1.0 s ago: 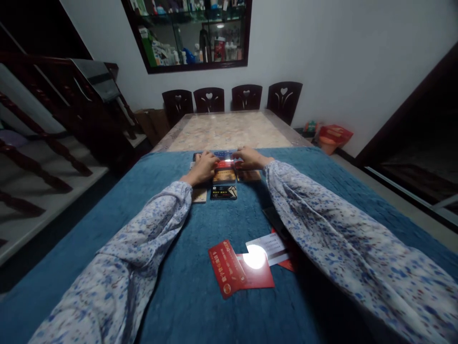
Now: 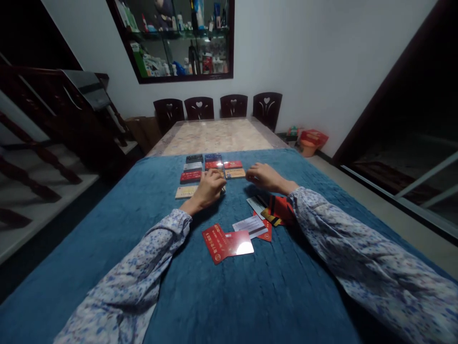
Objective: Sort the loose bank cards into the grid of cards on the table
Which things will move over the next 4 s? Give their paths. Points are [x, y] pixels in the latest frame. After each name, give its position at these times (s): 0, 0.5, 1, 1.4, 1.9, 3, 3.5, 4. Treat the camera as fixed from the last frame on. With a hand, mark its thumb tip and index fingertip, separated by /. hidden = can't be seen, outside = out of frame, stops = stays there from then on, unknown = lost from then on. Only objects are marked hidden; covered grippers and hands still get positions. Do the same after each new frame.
red bank card with gold lettering: [280, 205] [280, 205] [280, 210] [277, 210] [262, 208] [244, 206] [241, 201] [241, 198]
left hand: [221, 185]/[227, 186] [235, 194]/[241, 197] [261, 217]/[270, 211] [261, 220]/[271, 217] [256, 218]/[255, 214] [234, 209]/[230, 212] [226, 201]/[229, 207] [225, 198]/[231, 201]
right hand: [248, 178]/[248, 181] [265, 191]/[264, 195] [283, 201]/[270, 199] [276, 204]/[268, 200] [267, 210]/[262, 203] [251, 212]/[249, 206] [251, 200]/[248, 202] [251, 199]/[252, 203]

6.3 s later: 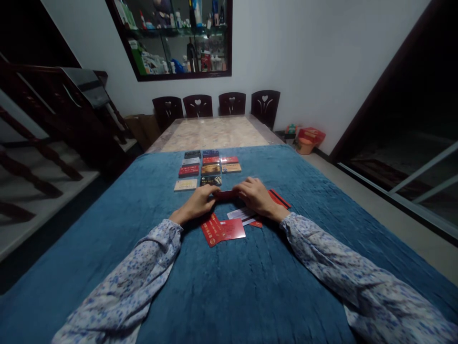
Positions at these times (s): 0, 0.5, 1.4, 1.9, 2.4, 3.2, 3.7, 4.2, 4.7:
red bank card with gold lettering: [227, 195] [226, 193] [226, 191] [226, 190] [220, 179] [212, 158] stops
left hand: [215, 198]/[221, 195] [213, 196]/[220, 192] [216, 199]/[221, 185] [215, 198]/[222, 184] [212, 190]/[217, 178] [207, 168]/[207, 163] [204, 165]/[206, 162] [204, 166]/[204, 165] [204, 166]/[204, 165]
right hand: [238, 192]/[232, 192] [237, 193]/[233, 189] [239, 194]/[232, 183] [238, 195]/[232, 183] [234, 186]/[227, 176] [224, 163]/[220, 160] [220, 162]/[218, 159] [220, 164]/[219, 162] [221, 164]/[219, 164]

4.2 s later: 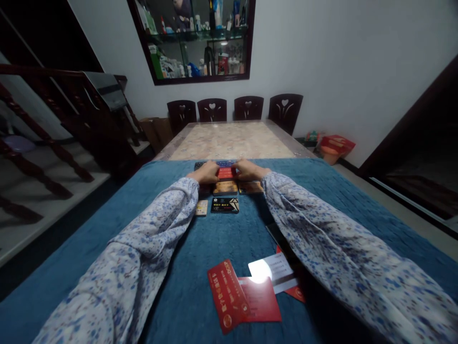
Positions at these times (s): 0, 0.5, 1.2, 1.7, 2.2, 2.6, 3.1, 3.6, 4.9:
gold bank card with black stripe: [296, 252] [296, 252] [296, 252] [296, 252] [296, 252] [296, 252] [296, 252] [296, 252] [271, 234]
left hand: [217, 179]/[217, 177] [217, 180]/[216, 178] [215, 180]/[217, 179] [216, 175]/[219, 176] [224, 180]/[224, 183] [229, 192]/[234, 196] [246, 214]/[250, 219] [281, 255]/[294, 251] [260, 243]/[260, 234]
right hand: [236, 177]/[234, 175] [236, 178]/[234, 177] [237, 178]/[233, 177] [235, 175]/[233, 173] [243, 174]/[243, 178] [259, 186]/[258, 190] [275, 208]/[274, 213] [283, 220]/[284, 224] [281, 240]/[274, 230]

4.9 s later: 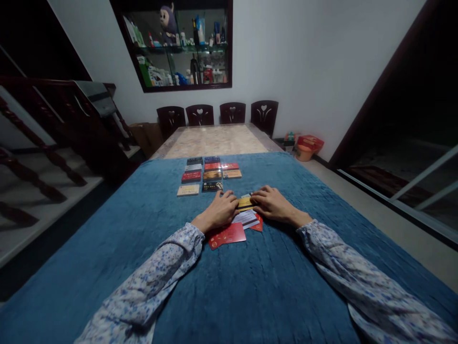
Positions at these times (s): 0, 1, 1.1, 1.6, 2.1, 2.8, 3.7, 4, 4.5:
left hand: [238, 211]/[239, 206] [235, 204]/[235, 207] [234, 202]/[235, 205] [230, 199]/[238, 198] [229, 199]/[238, 197] [230, 206]/[238, 194] [230, 207]/[235, 192] stops
right hand: [253, 208]/[250, 203] [254, 201]/[249, 203] [254, 200]/[249, 202] [254, 200]/[246, 194] [255, 201]/[248, 196] [253, 204]/[246, 193] [254, 202]/[247, 192] stops

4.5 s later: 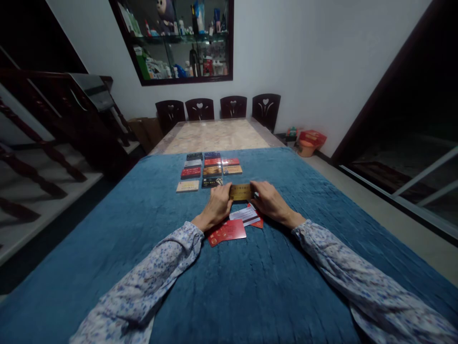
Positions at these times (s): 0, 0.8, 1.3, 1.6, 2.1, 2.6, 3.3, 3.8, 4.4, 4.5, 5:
gold bank card with black stripe: [241, 192] [231, 185] [218, 176] [213, 171] stops
left hand: [229, 200]/[234, 185] [222, 195]/[225, 181] [210, 188]/[214, 175] [206, 182]/[208, 173] [205, 178]/[207, 172] [205, 177]/[206, 175] [204, 177]/[207, 176] [203, 177]/[205, 178] [203, 177]/[206, 178] [203, 177]/[206, 178] [205, 177]/[210, 174]
right hand: [253, 198]/[247, 184] [245, 192]/[238, 181] [230, 185]/[223, 173] [225, 179]/[219, 170] [222, 175]/[220, 170] [221, 176]/[220, 171] [223, 175]/[222, 174] [224, 175]/[221, 175] [223, 175]/[220, 174] [223, 175]/[220, 174] [232, 171]/[229, 169]

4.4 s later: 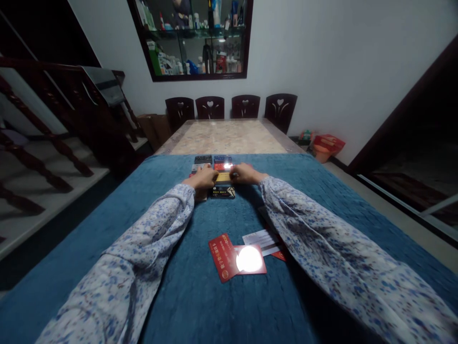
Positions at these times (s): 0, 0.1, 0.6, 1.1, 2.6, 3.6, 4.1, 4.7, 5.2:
left hand: [211, 183]/[215, 183] [211, 183]/[215, 183] [215, 183]/[219, 180] [227, 194]/[235, 186] [284, 222]/[291, 221] [269, 223]/[278, 220] [273, 224]/[270, 225] [267, 209]/[275, 214] [263, 208]/[272, 210]
right hand: [234, 181]/[231, 180] [234, 181]/[231, 180] [245, 178]/[242, 175] [263, 186]/[261, 187] [295, 225]/[295, 220] [289, 237]/[286, 225] [295, 236]/[287, 227] [301, 218]/[290, 217] [298, 218]/[292, 216]

